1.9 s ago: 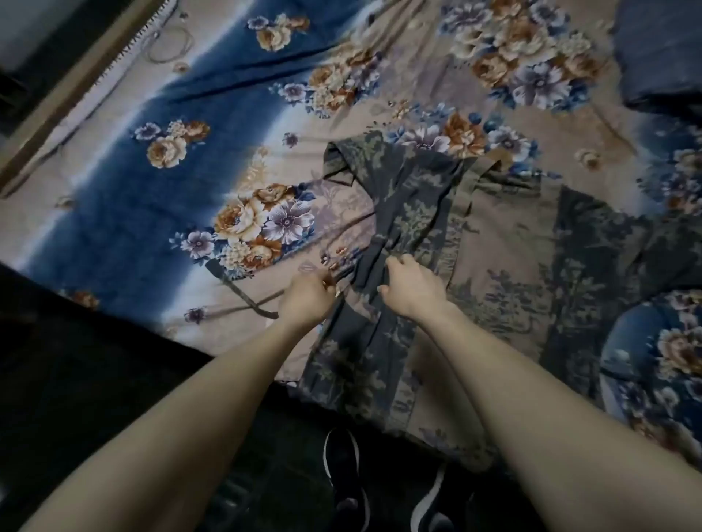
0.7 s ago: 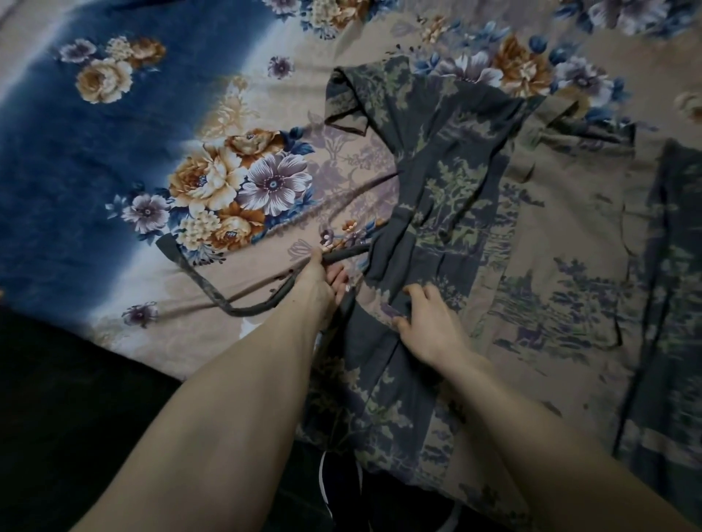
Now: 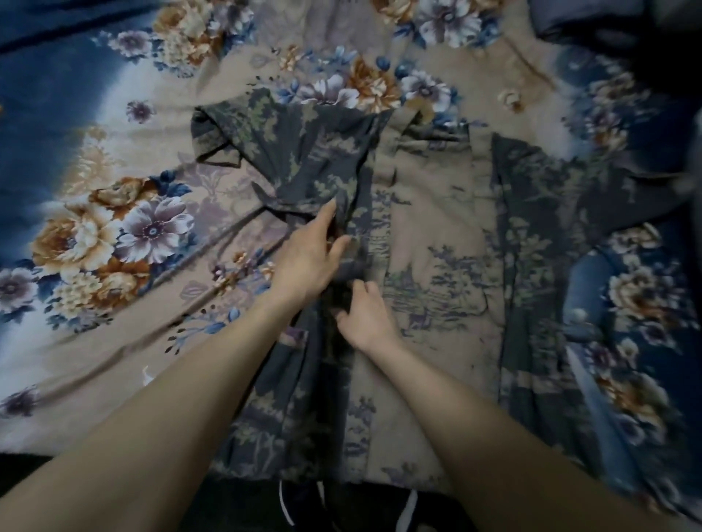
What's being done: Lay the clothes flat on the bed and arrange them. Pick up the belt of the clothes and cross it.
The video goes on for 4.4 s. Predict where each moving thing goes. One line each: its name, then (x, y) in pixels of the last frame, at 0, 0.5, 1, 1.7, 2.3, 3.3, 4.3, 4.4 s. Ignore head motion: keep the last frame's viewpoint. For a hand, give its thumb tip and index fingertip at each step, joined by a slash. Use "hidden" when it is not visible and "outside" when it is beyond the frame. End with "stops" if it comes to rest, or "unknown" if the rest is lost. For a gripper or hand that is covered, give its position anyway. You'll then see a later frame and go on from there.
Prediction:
dark grey fabric belt: (313, 208) (378, 252) (410, 257) (419, 272) (435, 266) (436, 247) (463, 239) (466, 244)
left hand: (347, 235)/(334, 201) (388, 265)/(394, 274) (417, 272)/(414, 275) (433, 295)/(429, 292) (442, 278)/(439, 284) (439, 224)/(413, 223) (452, 251)/(447, 262) (463, 253)/(471, 261)
right hand: (336, 309)/(350, 291) (538, 334)/(553, 331) (567, 321)/(560, 324) (579, 301)/(573, 301) (533, 241)/(534, 229) (439, 247)/(437, 263) (464, 238)/(464, 260) (467, 239)/(464, 262)

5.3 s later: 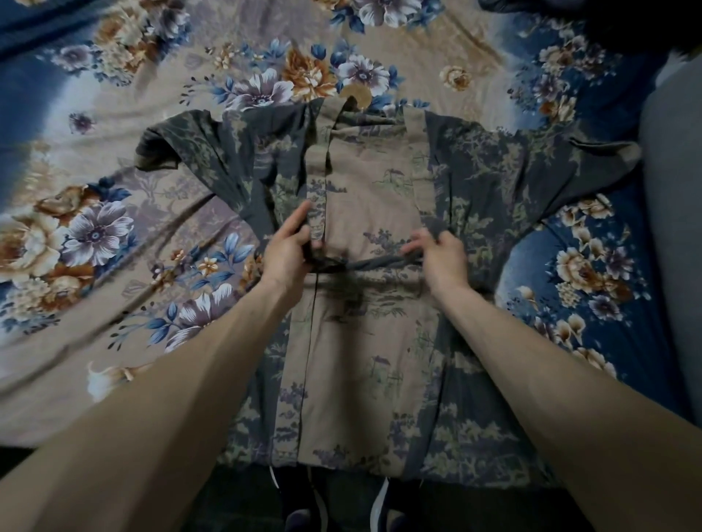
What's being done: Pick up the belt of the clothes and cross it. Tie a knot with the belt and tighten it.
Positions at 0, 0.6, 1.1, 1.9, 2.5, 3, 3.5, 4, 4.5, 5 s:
dark grey fabric belt: (364, 263) (360, 279) (374, 283) (375, 305) (378, 291) (378, 303) (384, 303) (384, 309) (375, 304) (391, 307)
left hand: (306, 232)/(309, 207) (356, 210)/(349, 184) (311, 245)/(326, 261) (360, 239)/(363, 230) (338, 252)/(349, 243) (353, 248)/(361, 233) (364, 257)/(381, 256) (346, 246)/(358, 254) (365, 269)/(371, 261) (365, 270)/(381, 264)
right hand: (427, 229)/(411, 240) (361, 234)/(366, 241) (463, 213)/(442, 240) (399, 240)/(396, 235) (426, 254)/(413, 262) (395, 266)/(395, 252) (400, 251)/(397, 267) (408, 249)/(405, 259) (371, 302)/(383, 313) (408, 247)/(408, 267)

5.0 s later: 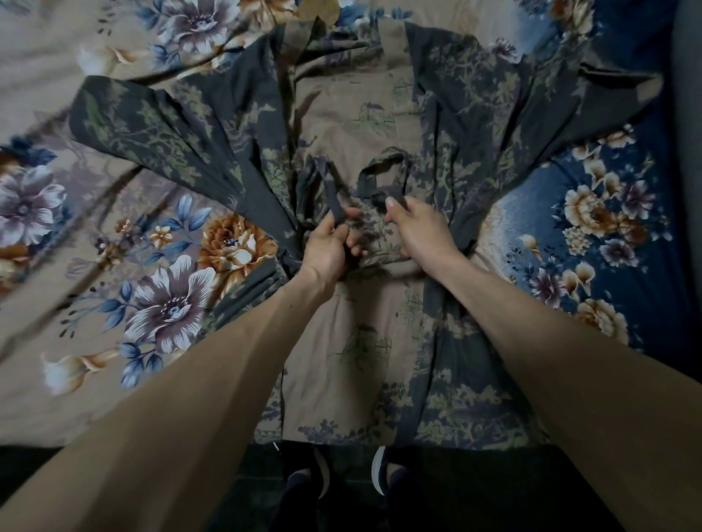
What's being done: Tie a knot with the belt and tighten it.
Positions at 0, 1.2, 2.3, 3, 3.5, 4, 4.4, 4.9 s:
patterned grey and tan robe: (367, 236) (355, 261) (361, 268) stops
dark grey fabric belt: (373, 270) (382, 251) (387, 244) (369, 244) (375, 247) (375, 234) (384, 243) (378, 249)
left hand: (340, 229)/(357, 220) (389, 197)/(405, 188) (393, 236)/(387, 219) (368, 216)/(366, 211) (377, 228)/(370, 223) (358, 229)/(367, 226) (349, 228)/(359, 234) (329, 239)/(338, 247)
right hand: (389, 197)/(390, 221) (376, 224)/(374, 213) (396, 219)/(384, 226) (366, 226)/(369, 229) (383, 216)/(371, 217) (395, 215)/(389, 215) (450, 152)/(439, 175) (530, 128)/(544, 117)

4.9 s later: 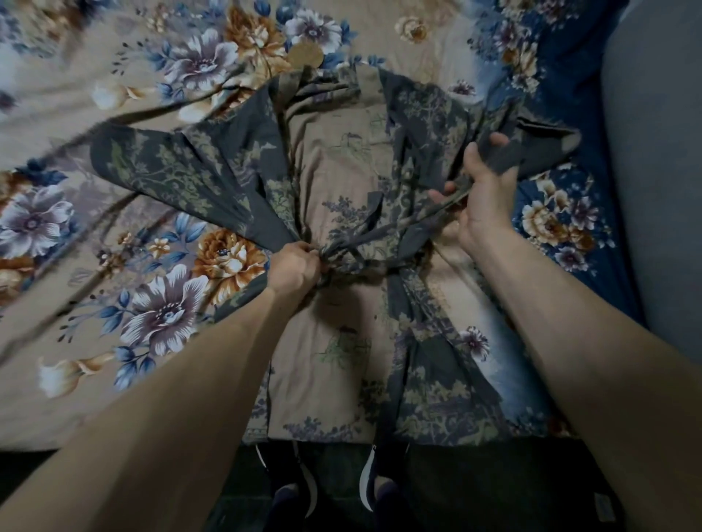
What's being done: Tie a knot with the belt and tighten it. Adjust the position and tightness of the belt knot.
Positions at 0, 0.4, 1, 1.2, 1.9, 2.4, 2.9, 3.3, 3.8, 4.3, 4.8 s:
dark grey fabric belt: (353, 252) (366, 265) (362, 249) (348, 258) (353, 263) (361, 254) (354, 256) (360, 240) (358, 240) (359, 236) (350, 248)
left hand: (312, 246)/(320, 253) (337, 244)/(344, 256) (341, 237)/(334, 241) (300, 243)/(299, 245) (296, 244)/(305, 240) (362, 199)/(375, 203) (368, 210)/(366, 195) (356, 215)/(352, 211) (361, 220)/(365, 209) (355, 222)/(358, 223) (352, 224)/(349, 227)
right hand: (469, 148)/(482, 140) (431, 195)/(464, 189) (404, 223)/(392, 226) (411, 223)/(403, 229) (398, 227)/(395, 236) (356, 231)/(347, 229) (362, 234)/(359, 241) (365, 209)/(368, 219) (362, 234)/(367, 227) (369, 218)/(377, 216) (350, 232)/(361, 236)

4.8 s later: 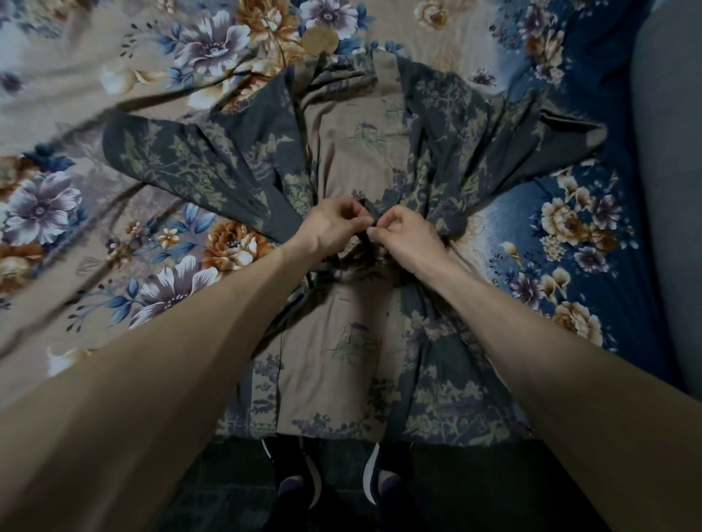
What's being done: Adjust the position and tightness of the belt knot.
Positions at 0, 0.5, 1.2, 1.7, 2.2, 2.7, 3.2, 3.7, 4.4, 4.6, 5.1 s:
dark grey fabric belt: (365, 243) (371, 254) (376, 250) (379, 254) (378, 258) (377, 257) (391, 253) (402, 247) (396, 231) (388, 231) (376, 235)
left hand: (368, 219)/(366, 222) (360, 235)/(356, 233) (342, 225)/(324, 224) (340, 225)/(325, 226) (332, 229)/(322, 231) (333, 221)/(330, 215) (377, 203)/(384, 201) (418, 210)/(411, 223) (396, 244)/(388, 233) (397, 222)/(388, 226) (373, 206)/(360, 220)
right hand: (366, 227)/(378, 231) (396, 252)/(435, 275) (420, 260)/(439, 279) (429, 265)/(461, 275) (433, 275)/(459, 292) (457, 258)/(446, 255) (446, 233)/(433, 256) (440, 199)/(426, 238) (405, 192)/(409, 184) (392, 244)/(392, 227) (422, 280)/(442, 291)

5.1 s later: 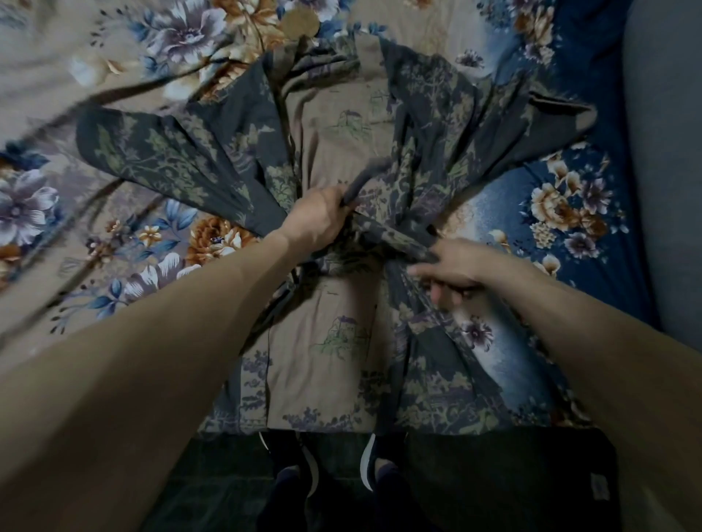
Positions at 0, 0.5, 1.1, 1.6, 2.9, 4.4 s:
dark grey fabric belt: (360, 227) (363, 227) (356, 234) (348, 245) (357, 238) (365, 264)
left hand: (356, 198)/(342, 212) (375, 236)/(366, 227) (363, 220)/(350, 230) (350, 226)/(344, 235) (347, 224)/(340, 219) (317, 245)/(307, 248)
right hand: (408, 272)/(429, 283) (373, 230)/(381, 232) (362, 215)/(358, 242) (356, 237)/(357, 241) (363, 209)/(366, 226) (395, 265)/(397, 279)

